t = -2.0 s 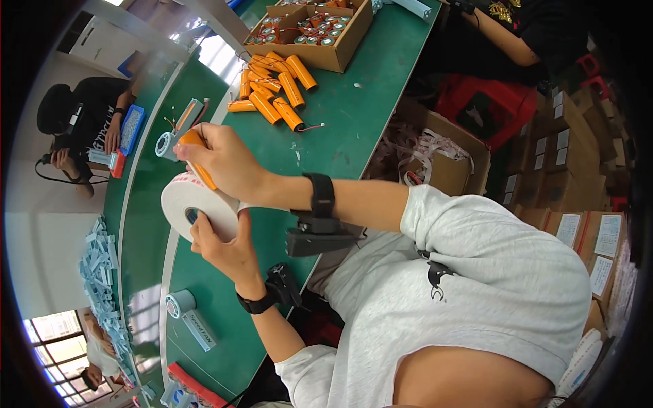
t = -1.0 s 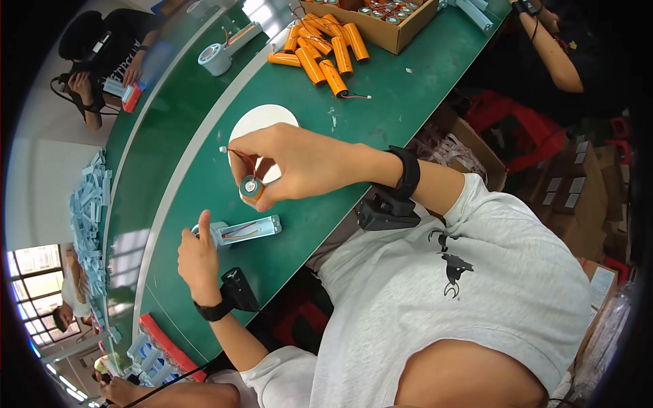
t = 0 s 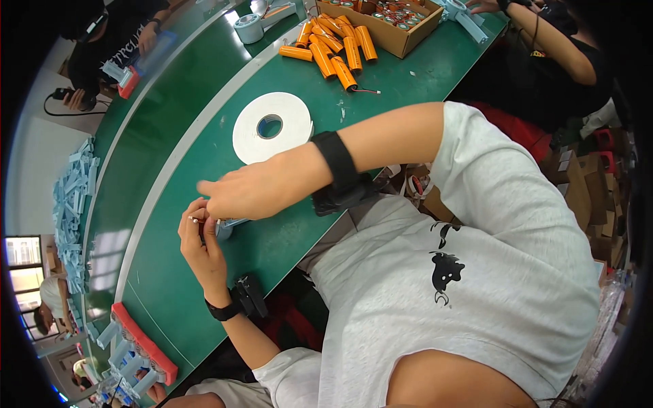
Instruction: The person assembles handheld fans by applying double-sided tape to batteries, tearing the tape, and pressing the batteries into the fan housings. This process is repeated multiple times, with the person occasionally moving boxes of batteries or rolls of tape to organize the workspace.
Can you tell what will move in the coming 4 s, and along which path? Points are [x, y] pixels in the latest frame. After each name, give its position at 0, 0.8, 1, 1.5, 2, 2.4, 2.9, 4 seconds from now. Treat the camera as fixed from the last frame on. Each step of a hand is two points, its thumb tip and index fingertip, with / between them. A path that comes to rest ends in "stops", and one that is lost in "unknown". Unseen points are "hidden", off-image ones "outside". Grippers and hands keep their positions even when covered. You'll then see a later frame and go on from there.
white double-sided tape roll: [271, 128] [271, 128] [271, 128] [280, 116] [196, 131] [221, 125] [229, 124] [215, 168]
orange battery: [197, 115] [186, 100] [185, 62] outside stops
light blue fan housing: [227, 226] [169, 110] [173, 71] [315, 4] stops
orange battery: [344, 73] [344, 73] [344, 84] [371, 69] [358, 165] [271, 79] [282, 69] outside
left hand: [208, 214]/[210, 213] [146, 145]/[134, 112] [159, 100]/[147, 85] [296, 157]/[276, 122] [254, 144]/[196, 122] [274, 151]/[218, 122] [273, 145]/[226, 123] [245, 196]/[217, 165]
right hand: [242, 210]/[232, 209] [331, 64]/[319, 56] [346, 80]/[336, 82] [357, 61]/[352, 66] [349, 176]/[353, 166] [271, 86]/[259, 74] [279, 49]/[265, 50] outside

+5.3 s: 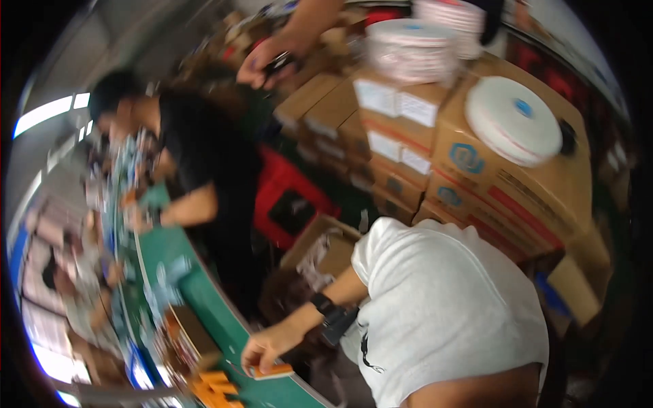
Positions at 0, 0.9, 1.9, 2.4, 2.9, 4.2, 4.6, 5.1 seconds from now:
orange battery: [272, 371] [563, 332] [560, 339] [558, 343] [581, 336] [602, 296] [594, 286] [592, 289]
right hand: [265, 378]/[252, 380] [572, 270]/[603, 255] unknown

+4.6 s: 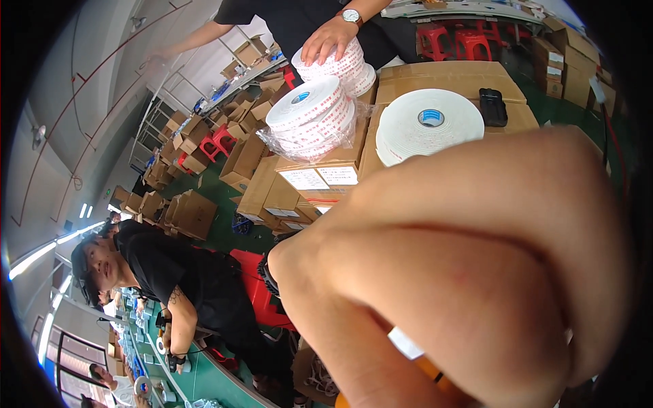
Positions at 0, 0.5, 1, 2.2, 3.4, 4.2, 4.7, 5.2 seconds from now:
orange battery: [434, 372] [435, 374] [436, 376] outside outside outside outside outside
right hand: [443, 282]/[384, 282] [443, 286]/[383, 286] [414, 301]/[347, 308] outside outside outside outside outside

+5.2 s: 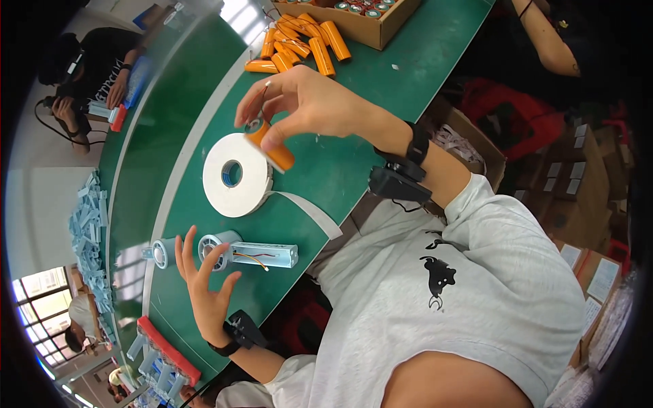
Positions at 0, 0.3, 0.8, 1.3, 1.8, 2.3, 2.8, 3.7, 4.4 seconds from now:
white double-sided tape roll: [237, 174] [237, 174] [237, 174] [237, 174] [237, 174] [237, 174] [237, 174] [174, 194] [221, 166]
orange battery: [269, 145] [249, 243] [242, 258] [239, 266] [200, 280] [132, 124] [180, 48] stops
light blue fan housing: [248, 253] [258, 247] [226, 260] [214, 270] [197, 279] [125, 142] [166, 73] stops
orange battery: [283, 63] [283, 63] [283, 63] [283, 63] [283, 63] [303, 66] [312, 87] [234, 142] [218, 73]
left hand: [239, 265]/[221, 244] [255, 260]/[249, 249] [241, 250]/[232, 250] [229, 246]/[225, 245] [238, 260]/[225, 241] [133, 180]/[117, 160] [225, 183]/[197, 144] [220, 203]/[171, 193] [251, 182]/[214, 175]
right hand: [264, 144]/[245, 122] [268, 244]/[243, 226] [279, 256]/[262, 254] [268, 238]/[263, 237] [267, 244]/[247, 243] [296, 70]/[301, 58] [305, 105]/[296, 94] [230, 164]/[228, 155] [209, 52]/[209, 57]

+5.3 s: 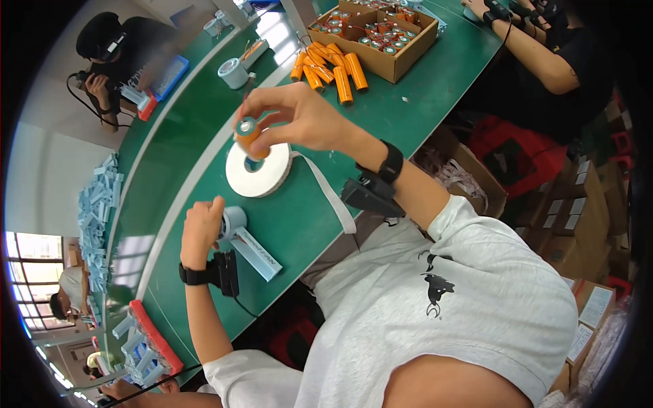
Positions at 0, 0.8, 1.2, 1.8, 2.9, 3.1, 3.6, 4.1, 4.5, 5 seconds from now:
orange battery: [251, 139] [253, 219] [253, 225] [263, 218] [251, 231] [248, 234] [254, 237] [154, 135] [167, 126] [211, 98]
light blue fan housing: [245, 240] [257, 226] [246, 234] [252, 227] [234, 246] [226, 245] [231, 249] [145, 148] [192, 122] [192, 122]
left hand: [219, 221]/[216, 209] [251, 232]/[248, 223] [237, 224]/[233, 212] [234, 224]/[230, 213] [246, 225]/[232, 218] [249, 229]/[224, 210] [255, 237]/[227, 212] [152, 163]/[131, 165] [203, 149]/[183, 123] [242, 181]/[236, 169]
right hand: [260, 150]/[246, 128] [260, 226]/[245, 216] [268, 225]/[259, 218] [268, 228]/[259, 219] [275, 221]/[256, 218] [273, 217]/[248, 203] [283, 223]/[263, 215] [316, 135]/[322, 135] [310, 117]/[301, 132] [306, 152]/[252, 176]

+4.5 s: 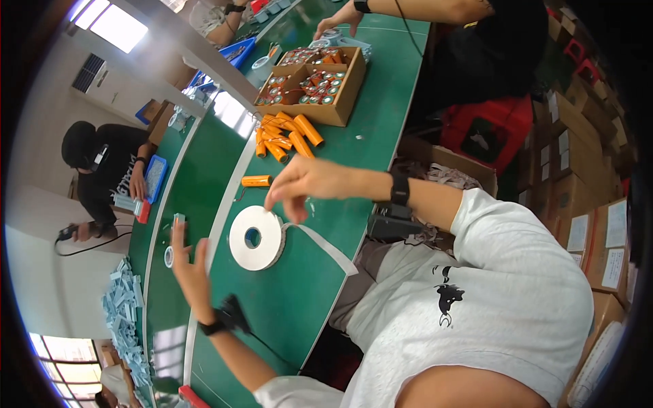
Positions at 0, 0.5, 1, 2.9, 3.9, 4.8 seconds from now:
white double-sided tape roll: [256, 238] [256, 238] [256, 238] [206, 254] [236, 319] hidden
orange battery: [163, 231] [188, 213] stops
orange battery: [256, 182] [256, 182] [256, 182] [265, 200] [254, 152] [252, 193]
light blue fan housing: hidden hidden [171, 279] [171, 279] [171, 279] [257, 252]
left hand: [201, 243]/[176, 225] [242, 265]/[232, 258] [255, 268]/[248, 264] [248, 262]/[208, 256] [247, 335]/[228, 328] [262, 245]/[224, 217]
right hand: [277, 194]/[275, 208] [280, 231]/[246, 261] [300, 304]/[258, 258] [252, 210]/[247, 207] [244, 131]/[230, 137] [253, 195]/[232, 175]

